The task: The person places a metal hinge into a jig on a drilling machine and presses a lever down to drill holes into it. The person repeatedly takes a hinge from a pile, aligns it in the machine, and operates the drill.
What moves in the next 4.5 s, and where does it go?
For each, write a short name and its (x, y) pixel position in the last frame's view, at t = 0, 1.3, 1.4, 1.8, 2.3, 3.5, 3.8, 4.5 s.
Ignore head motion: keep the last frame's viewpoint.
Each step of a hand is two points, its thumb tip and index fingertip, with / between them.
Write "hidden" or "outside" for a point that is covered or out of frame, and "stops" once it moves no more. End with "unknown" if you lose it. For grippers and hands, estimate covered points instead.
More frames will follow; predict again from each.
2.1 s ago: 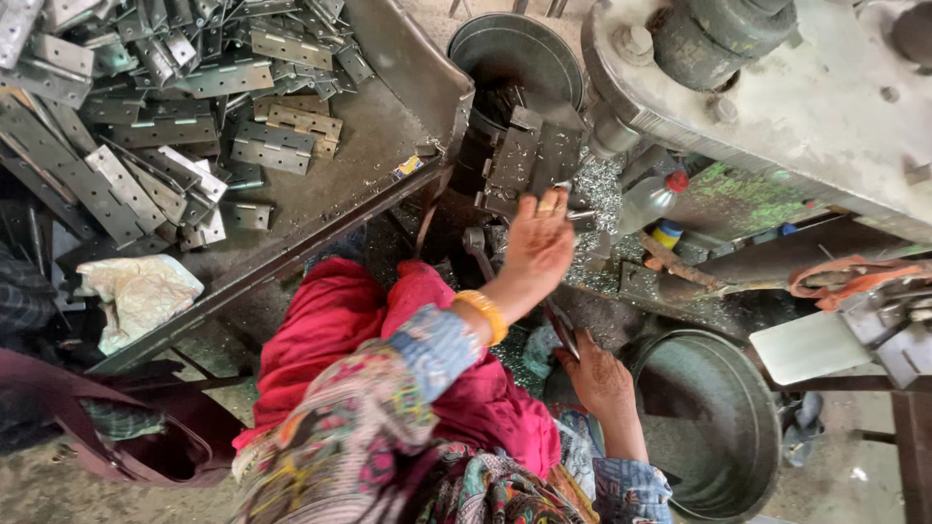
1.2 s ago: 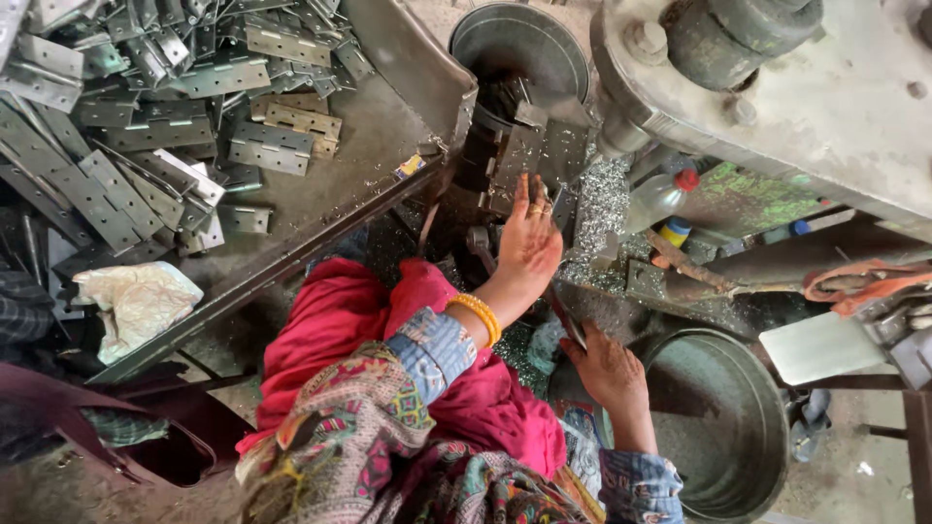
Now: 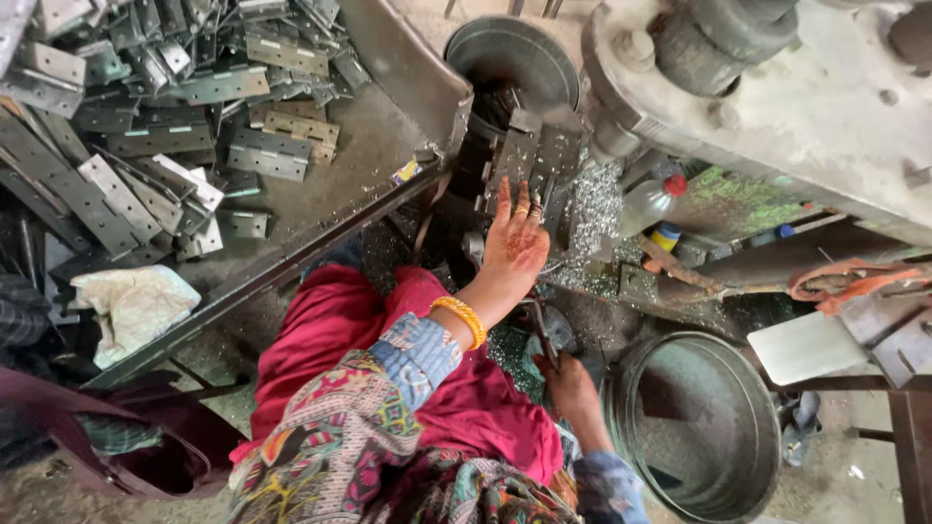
metal lever handle: (545, 335) (552, 332) (559, 321) (553, 309) (508, 292) (567, 296) (580, 316) (560, 317)
steel hinge: (536, 201) (525, 172) (436, 156) hidden hidden hidden hidden hidden
grey steel hinge: (271, 154) (271, 154) (271, 154) (311, 158) (193, 201) (403, 147) (554, 232) (536, 190)
left hand: (517, 199)/(509, 168) (473, 163)/(477, 148) (396, 164)/(404, 155) (294, 162)/(287, 152) (320, 171)/(318, 166) (394, 162)/(393, 132) (547, 253)/(554, 225) (542, 218)/(536, 210)
right hand: (543, 354)/(558, 359) (553, 357)/(572, 360) (573, 348)/(597, 344) (576, 319)/(597, 319) (515, 307)/(534, 318) (566, 309)/(584, 309) (577, 323)/(603, 311) (558, 351)/(570, 356)

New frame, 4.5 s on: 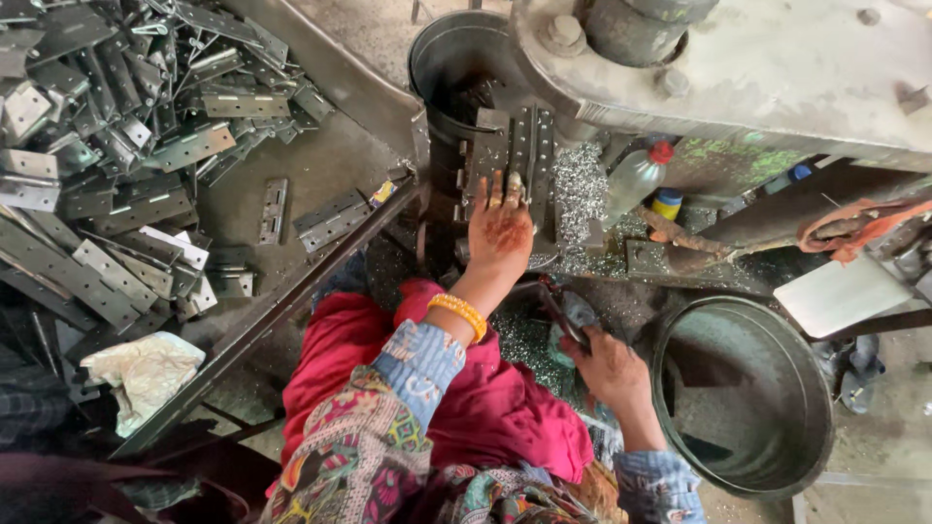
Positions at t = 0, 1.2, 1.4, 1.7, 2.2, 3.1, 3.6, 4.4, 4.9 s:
metal lever handle: (562, 317) (552, 321) (567, 319) (569, 320) (560, 316) (558, 326) (542, 334) (566, 331) (557, 320)
grey steel hinge: (513, 196) (501, 175) (524, 240) (536, 193) (498, 213) (499, 196) (495, 183) (333, 191) hidden
left hand: (524, 223)/(518, 215) (521, 199)/(516, 176) (514, 260)/(519, 235) (561, 215)/(555, 198) (519, 234)/(511, 214) (514, 211)/(511, 184) (515, 207)/(513, 184) (374, 213)/(364, 187) (334, 234)/(316, 211)
right hand: (565, 354)/(579, 356) (565, 348)/(590, 343) (597, 304)/(617, 299) (588, 300)/(608, 297) (571, 325)/(597, 318) (561, 353)/(575, 354) (544, 354)/(562, 361) (594, 320)/(609, 316) (577, 307)/(600, 303)

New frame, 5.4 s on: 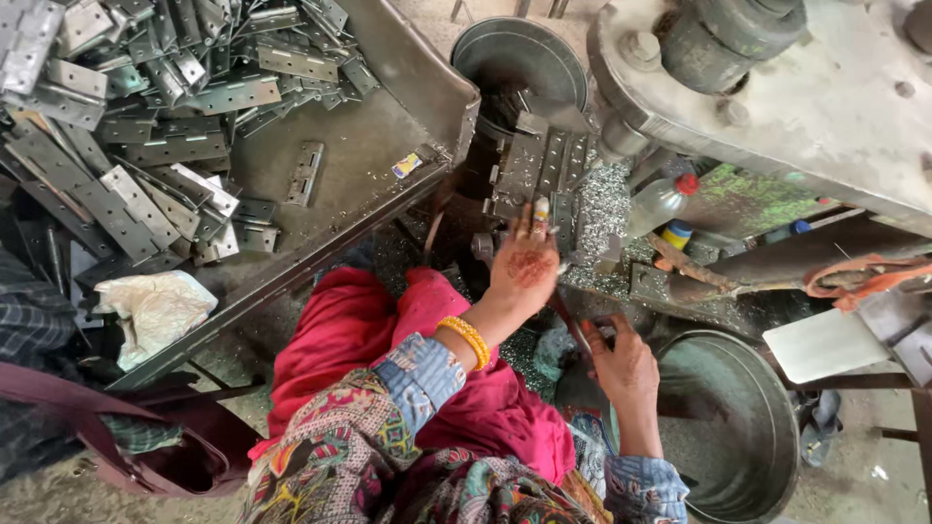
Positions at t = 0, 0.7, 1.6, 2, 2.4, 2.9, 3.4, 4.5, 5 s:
metal lever handle: (572, 326) (556, 335) (561, 335) (562, 336) (561, 336) (577, 335) (575, 333) (549, 343) (554, 343)
brownish steel hinge: (545, 226) (539, 214) (545, 186) (548, 184) (548, 174) (592, 193) (550, 223) (537, 212) (541, 203)
left hand: (551, 253)/(553, 223) (551, 239)/(547, 211) (516, 185)/(528, 168) (540, 192)/(541, 168) (557, 202)/(559, 176) (600, 230)/(603, 214) (556, 242)/(554, 219) (550, 244)/(545, 216) (551, 225)/(546, 208)
right hand: (588, 325)/(605, 319) (560, 350)/(565, 371) (565, 358)/(575, 365) (560, 362)/(572, 377) (557, 358)/(567, 359) (575, 340)/(599, 332) (569, 350)/(593, 343) (550, 361)/(561, 367) (555, 362)/(567, 374)

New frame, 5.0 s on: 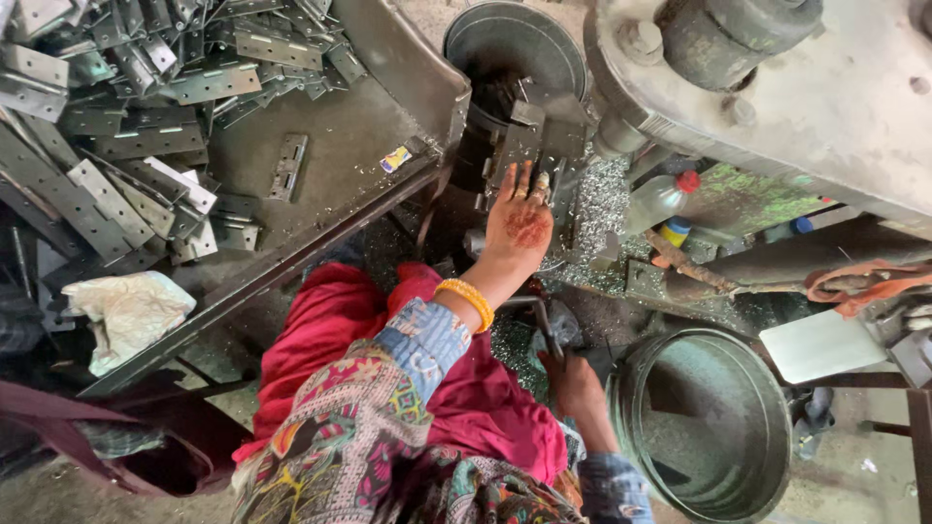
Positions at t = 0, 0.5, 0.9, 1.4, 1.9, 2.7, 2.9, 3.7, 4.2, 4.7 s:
metal lever handle: (548, 332) (556, 324) (557, 318) (558, 317) (553, 305) (575, 314) (567, 320) (560, 320) (552, 323) (558, 319)
brownish steel hinge: (532, 189) (525, 184) (531, 168) (408, 142) hidden hidden hidden hidden hidden hidden
narrow folded steel hinge: (288, 166) (288, 166) (288, 166) (288, 166) (259, 145) (545, 200) (544, 194) (539, 177) (540, 162) (555, 150)
left hand: (542, 212)/(537, 194) (536, 206)/(533, 186) (535, 194)/(533, 174) (412, 166)/(409, 156) (288, 157)/(272, 135) (540, 213)/(538, 207) (550, 211)/(547, 200) (541, 203)/(540, 178) (547, 179)/(552, 153) (549, 163)/(553, 137)
right hand: (548, 350)/(561, 362) (551, 344)/(565, 350) (551, 348)/(568, 355) (581, 342)/(607, 333) (577, 306)/(604, 301) (571, 336)/(591, 321) (559, 342)/(578, 325) (556, 345)/(567, 354) (550, 344)/(563, 350) (548, 342)/(558, 350)

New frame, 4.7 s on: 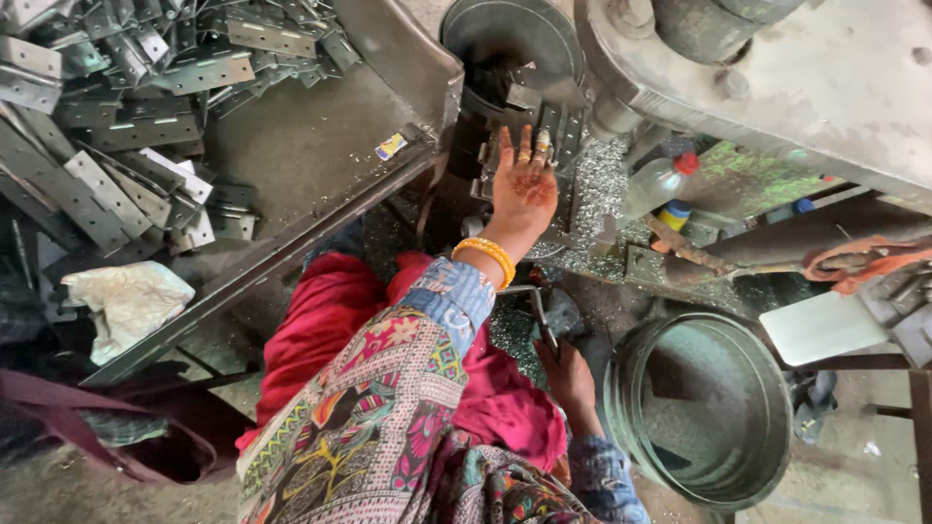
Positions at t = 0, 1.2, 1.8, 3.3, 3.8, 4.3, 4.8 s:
metal lever handle: (543, 320) (538, 322) (535, 323) (581, 297) stops
narrow folded steel hinge: (533, 151) (517, 182) (509, 177) hidden hidden hidden hidden
shiny steel hinge: (106, 195) (106, 195) (106, 195) (106, 195) (89, 186) hidden hidden
left hand: (531, 165)/(534, 139) (534, 213)/(525, 181) (524, 194)/(526, 170) (254, 217)/(153, 185) (171, 202)/(123, 180) (332, 157)/(313, 136) (288, 179)/(239, 134)

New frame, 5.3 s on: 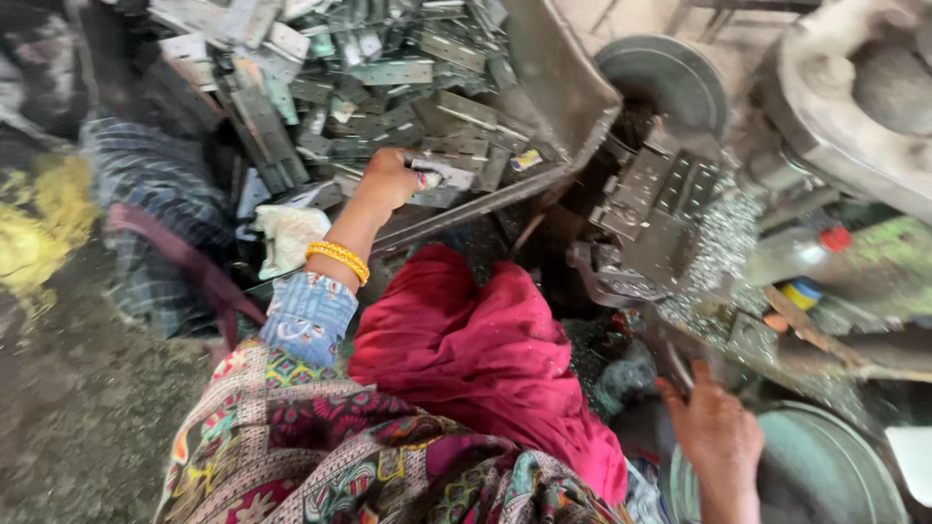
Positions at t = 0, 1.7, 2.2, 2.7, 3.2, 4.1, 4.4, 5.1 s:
metal lever handle: (670, 357) (611, 376) (620, 374) (669, 375) (646, 358) (627, 365) (625, 369) (629, 375)
steel hinge: (425, 170) (638, 219) (646, 210) (696, 234) (627, 246) (629, 234) (630, 235) (638, 221)
left hand: (434, 179)/(425, 161) (627, 209)/(638, 180) (657, 235)/(655, 218) (692, 267)/(701, 251) (634, 276)/(637, 249) (629, 261)/(632, 233) (629, 260)/(631, 240) (614, 224)/(610, 204)
right hand: (663, 385)/(701, 358) (608, 397)/(620, 405) (614, 396)/(631, 402) (699, 360)/(728, 361) (661, 377)/(694, 371) (620, 389)/(627, 404) (612, 395)/(618, 414) (621, 398)/(624, 405)

